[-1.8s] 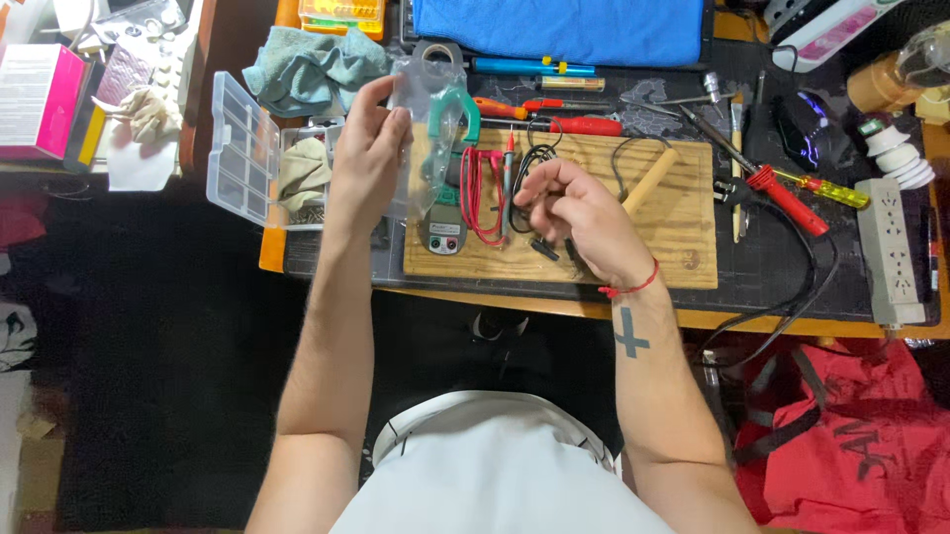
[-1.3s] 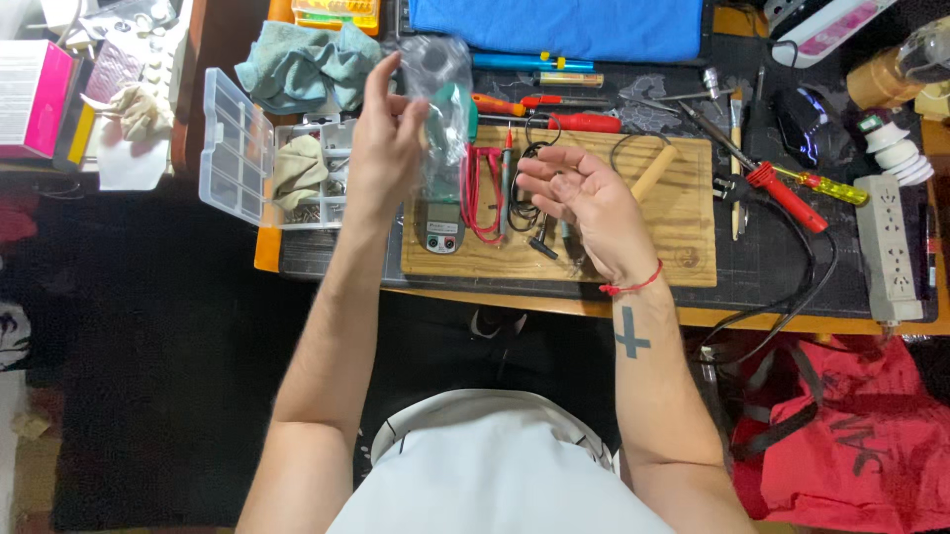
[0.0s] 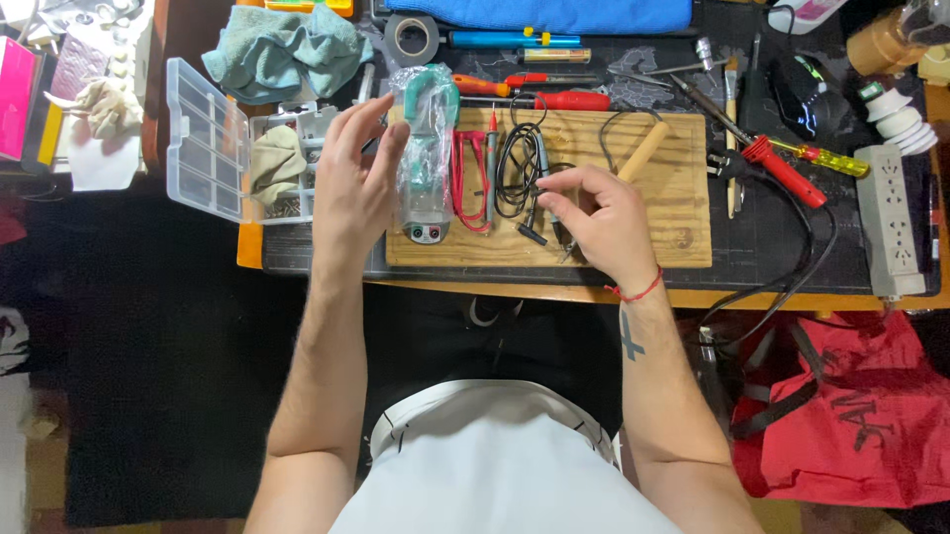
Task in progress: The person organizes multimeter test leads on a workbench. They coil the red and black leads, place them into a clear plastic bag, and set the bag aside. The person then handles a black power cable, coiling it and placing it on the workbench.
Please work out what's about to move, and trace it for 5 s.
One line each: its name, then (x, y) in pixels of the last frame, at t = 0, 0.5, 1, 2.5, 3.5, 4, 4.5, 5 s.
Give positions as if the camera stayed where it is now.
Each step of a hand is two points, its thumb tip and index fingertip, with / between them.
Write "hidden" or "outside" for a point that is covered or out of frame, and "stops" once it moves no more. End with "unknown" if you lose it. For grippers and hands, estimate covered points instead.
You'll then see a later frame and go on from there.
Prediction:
black test lead: (521, 171) (521, 171) (542, 159) (532, 152) (529, 157) (523, 152) (518, 148) (530, 147)
left hand: (402, 127)/(394, 97) (527, 244)/(546, 235) (517, 239)/(537, 220) (516, 217)/(545, 211) (508, 221)/(529, 215) (515, 239)/(526, 230) (503, 216)/(515, 199) (534, 190)/(553, 151)
right hand: (540, 196)/(540, 189) (559, 223)/(559, 210) (568, 230)/(569, 221) (549, 220)/(553, 213) (546, 193)/(541, 192) (470, 149)/(470, 137) (494, 137)/(495, 127) (551, 178)/(548, 166)

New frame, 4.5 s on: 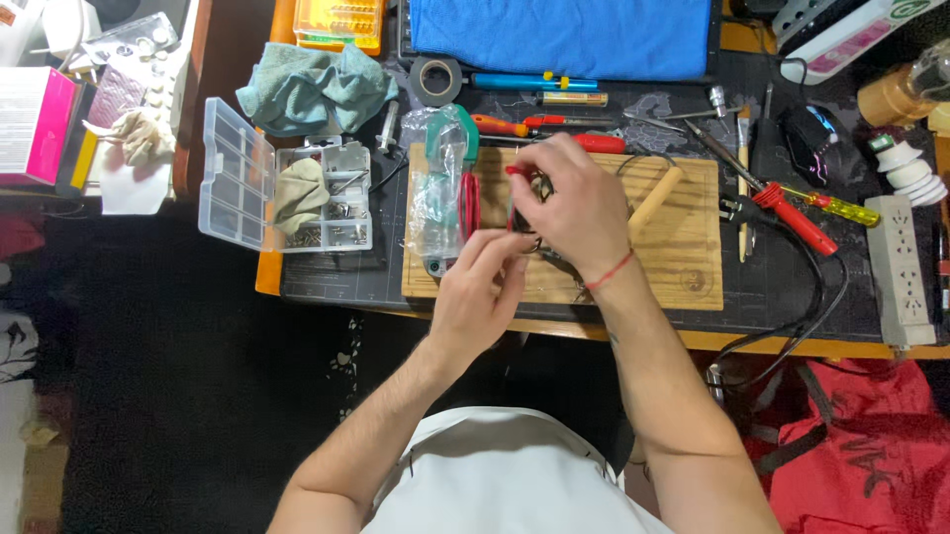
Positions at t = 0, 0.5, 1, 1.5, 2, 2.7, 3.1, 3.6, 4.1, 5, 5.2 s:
red test lead: (479, 200) (495, 211) (501, 219) (501, 218) (500, 218) (497, 217) (500, 216) (500, 216) (497, 214) stops
left hand: (520, 257)/(532, 241) (550, 232)/(571, 196) (562, 232)/(578, 212) (568, 242)/(580, 227) (563, 232)/(573, 228) (580, 247)/(564, 232) (582, 250)/(568, 235) (567, 244)/(572, 234) (563, 242)/(569, 235) stops
right hand: (513, 179)/(515, 169) (568, 220)/(565, 209) (608, 216)/(592, 206) (588, 221)/(601, 159) (580, 233)/(583, 173) (603, 215)/(606, 204) (588, 221)/(595, 217) (586, 234)/(591, 235) (585, 236)/(585, 239) (572, 235)/(563, 223) (574, 234)/(566, 220)

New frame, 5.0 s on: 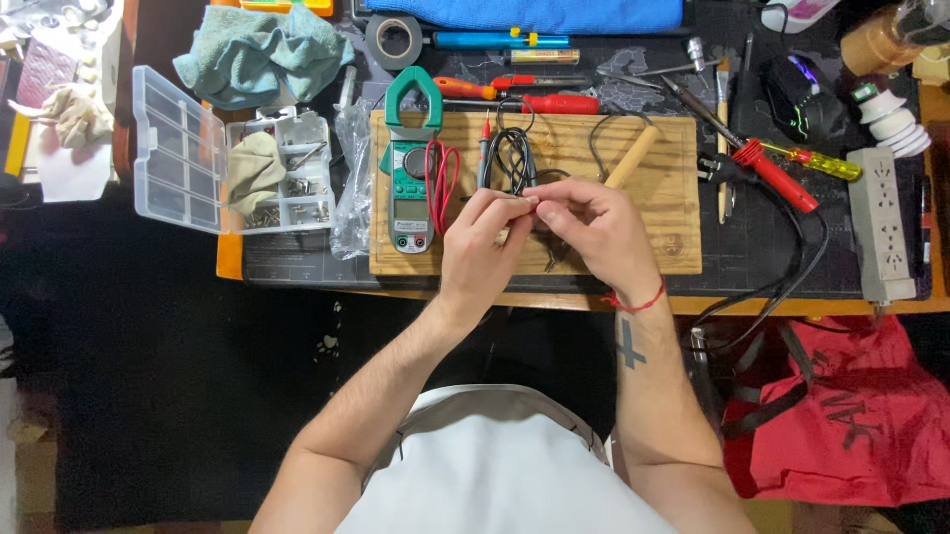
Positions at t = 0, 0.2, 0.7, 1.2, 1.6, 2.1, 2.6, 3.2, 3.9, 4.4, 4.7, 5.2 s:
green clamp meter: (411, 162) (411, 162) (410, 151) (413, 157) (416, 155) (454, 150) (486, 163) (444, 118) outside outside outside outside
red test lead: (450, 179) (449, 180) (467, 195) (442, 219) (452, 200) (463, 198) stops
left hand: (528, 209)/(534, 209) (529, 208)/(537, 204) (463, 210)/(441, 176) (428, 232)/(400, 185) (435, 217)/(396, 163) (450, 225)/(420, 166) (473, 232)/(439, 168) (456, 182)/(407, 93) (412, 6)/outside outside outside outside
right hand: (540, 202)/(532, 191) (543, 202)/(534, 187) (497, 159)/(496, 162) (435, 218)/(416, 194) (459, 208)/(458, 205) (479, 184)/(480, 171) (495, 179)/(496, 142) (505, 204)/(502, 168) (549, 248)/(531, 197) (562, 237)/(537, 188) (563, 234)/(538, 188) (563, 230)/(537, 185)

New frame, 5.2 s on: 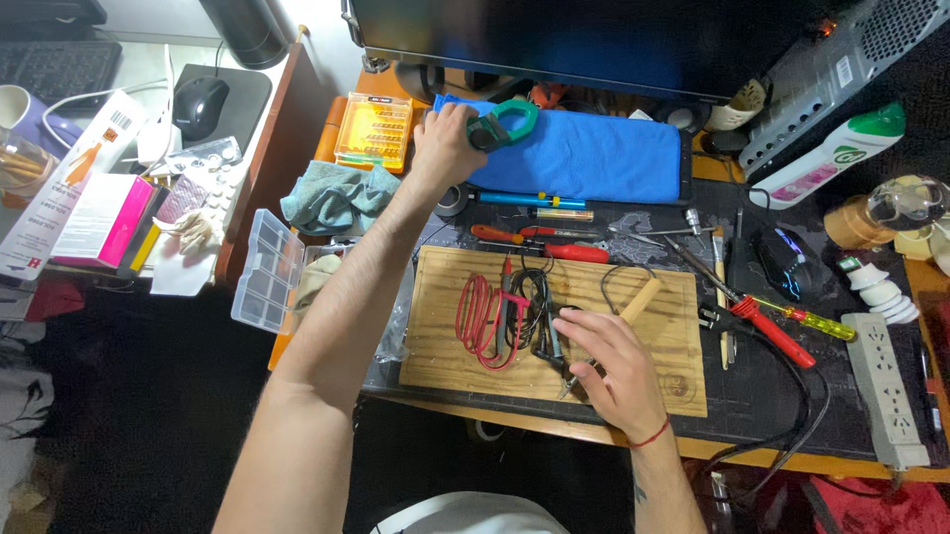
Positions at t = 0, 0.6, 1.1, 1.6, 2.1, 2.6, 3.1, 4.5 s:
green clamp meter: (491, 131) (476, 143) stops
red test lead: (487, 317) (487, 317) (494, 320) (495, 312) (480, 299) (485, 319) (507, 331) (508, 336)
left hand: (479, 152)/(475, 112) (505, 233)/(499, 195) (527, 361)/(482, 298) (503, 349)/(489, 284) (471, 331)/(471, 280) (482, 346)/(482, 288) (473, 357)/(493, 321) (456, 330)/(451, 323)
right hand: (575, 367)/(555, 324) (581, 360)/(562, 319) (546, 333)/(539, 314) (521, 328)/(513, 310) (509, 339)/(514, 331) (498, 327)/(503, 298) (496, 333)/(497, 305) (536, 336)/(534, 316)

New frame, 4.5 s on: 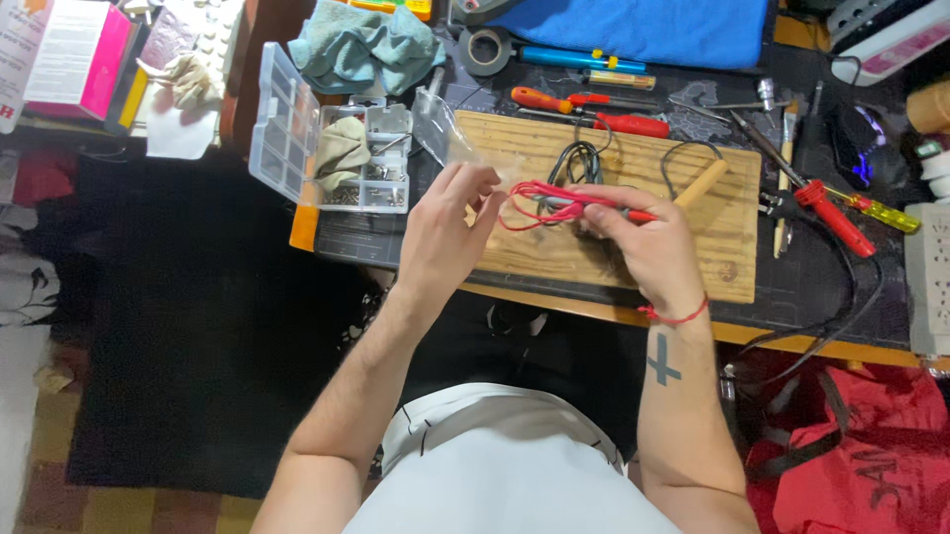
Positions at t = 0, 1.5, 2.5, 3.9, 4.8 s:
clear plastic bag: (448, 141) (538, 125) (548, 126) stops
red test lead: (557, 205) (545, 189) (544, 187) (552, 190) (570, 179)
left hand: (501, 195)/(497, 185) (531, 162)/(556, 143) (603, 221)/(582, 153) (579, 208)/(575, 185) (588, 207)/(582, 178)
right hand: (585, 207)/(584, 185) (592, 223)/(595, 191) (574, 215)/(584, 197) (597, 208)/(597, 181) (594, 209)/(625, 147)

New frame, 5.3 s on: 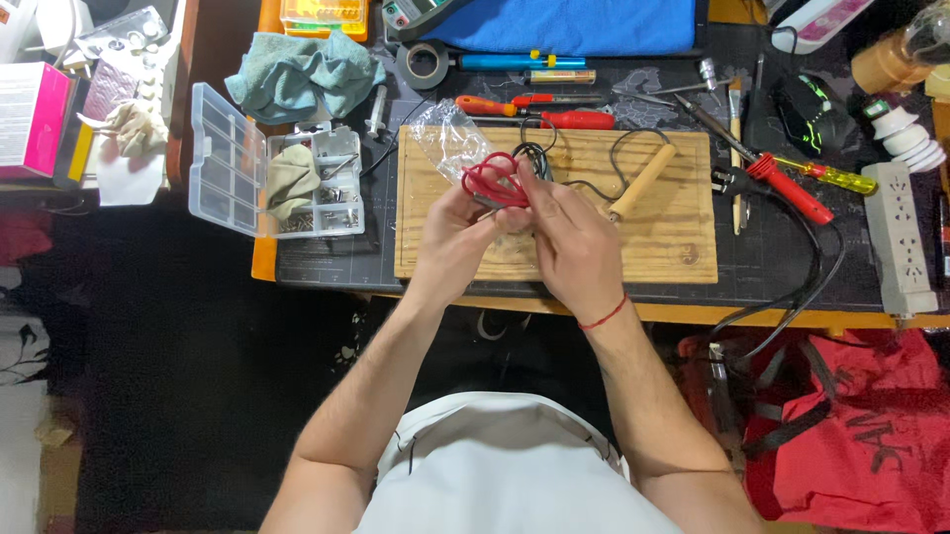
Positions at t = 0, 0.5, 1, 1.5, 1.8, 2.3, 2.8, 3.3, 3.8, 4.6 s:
clear plastic bag: (448, 139) (451, 140) (453, 142) (454, 141) (453, 141) (434, 161) (431, 178) (442, 163) (434, 131) (472, 105)
red test lead: (497, 182) (501, 179) (508, 185) (531, 183) (530, 202) (535, 184) (520, 183) (517, 179) (513, 185) (523, 186)
left hand: (527, 210)/(516, 180) (533, 202)/(525, 182) (534, 215)/(533, 187) (505, 210)/(506, 199) (490, 185)/(493, 180) (526, 204)/(534, 198) (527, 207)/(543, 198) (540, 208)/(546, 197) (537, 206)/(528, 200) (500, 201)/(509, 195)
right hand: (533, 209)/(517, 169) (525, 210)/(523, 162) (529, 213)/(531, 165) (548, 214)/(544, 175) (548, 223)/(542, 190) (567, 199)/(557, 169) (550, 204)/(541, 177) (539, 212)/(530, 185) (528, 217)/(527, 167) (534, 216)/(531, 178)

